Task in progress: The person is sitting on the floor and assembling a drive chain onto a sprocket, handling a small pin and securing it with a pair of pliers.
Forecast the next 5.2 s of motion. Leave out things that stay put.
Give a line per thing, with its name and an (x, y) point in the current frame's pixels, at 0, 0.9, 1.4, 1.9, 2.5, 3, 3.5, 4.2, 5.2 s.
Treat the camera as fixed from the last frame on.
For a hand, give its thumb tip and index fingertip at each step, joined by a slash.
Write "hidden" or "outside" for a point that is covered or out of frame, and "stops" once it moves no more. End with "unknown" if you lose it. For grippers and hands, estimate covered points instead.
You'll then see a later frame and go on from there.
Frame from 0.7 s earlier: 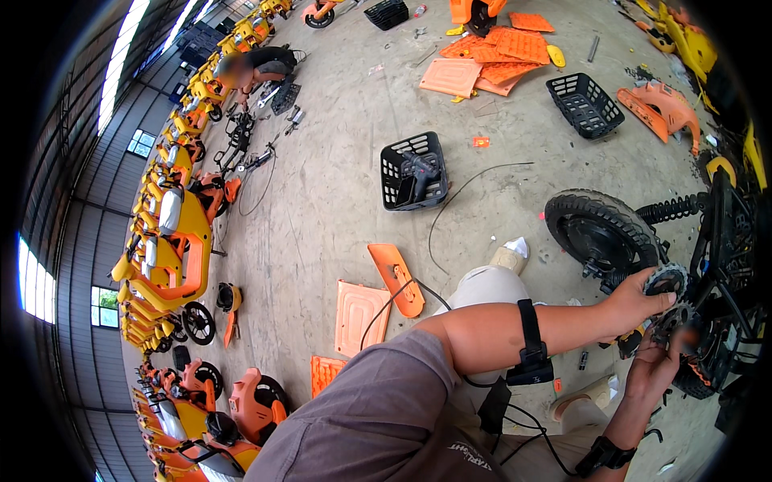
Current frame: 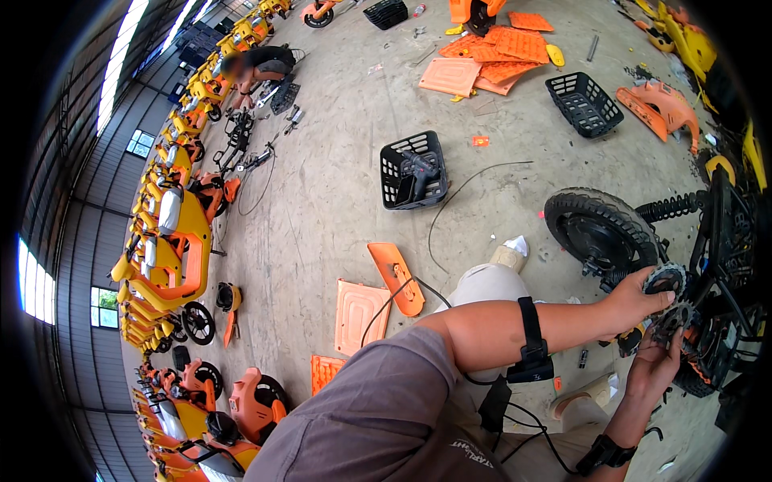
left hand: (670, 296)/(674, 281) (671, 299)/(673, 283) (670, 298)/(674, 282) (671, 297)/(674, 282) (671, 297)/(674, 282) (670, 285)/(671, 268) stops

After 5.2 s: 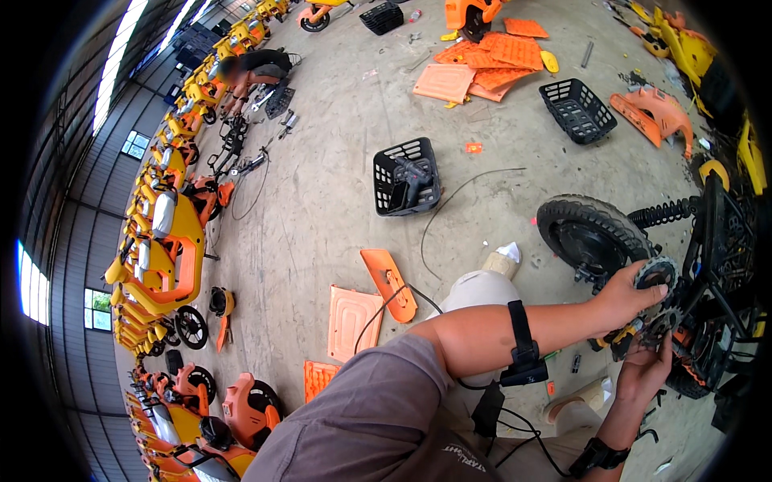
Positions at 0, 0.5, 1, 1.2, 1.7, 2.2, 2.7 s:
small dark metal sprocket: (659, 328) (659, 329) (660, 329) (659, 327) (649, 326) (644, 326) (622, 312)
left hand: (665, 290)/(666, 274) (664, 290)/(664, 273) (665, 289)/(665, 273) (666, 297)/(667, 278) (671, 300)/(674, 277) (672, 305)/(679, 277) (658, 279)/(662, 248)
right hand: (669, 334)/(666, 318) (670, 335)/(667, 320) (670, 335)/(668, 319) (668, 335)/(667, 317) (662, 326)/(658, 308) (663, 318)/(662, 302) (644, 305)/(635, 292)

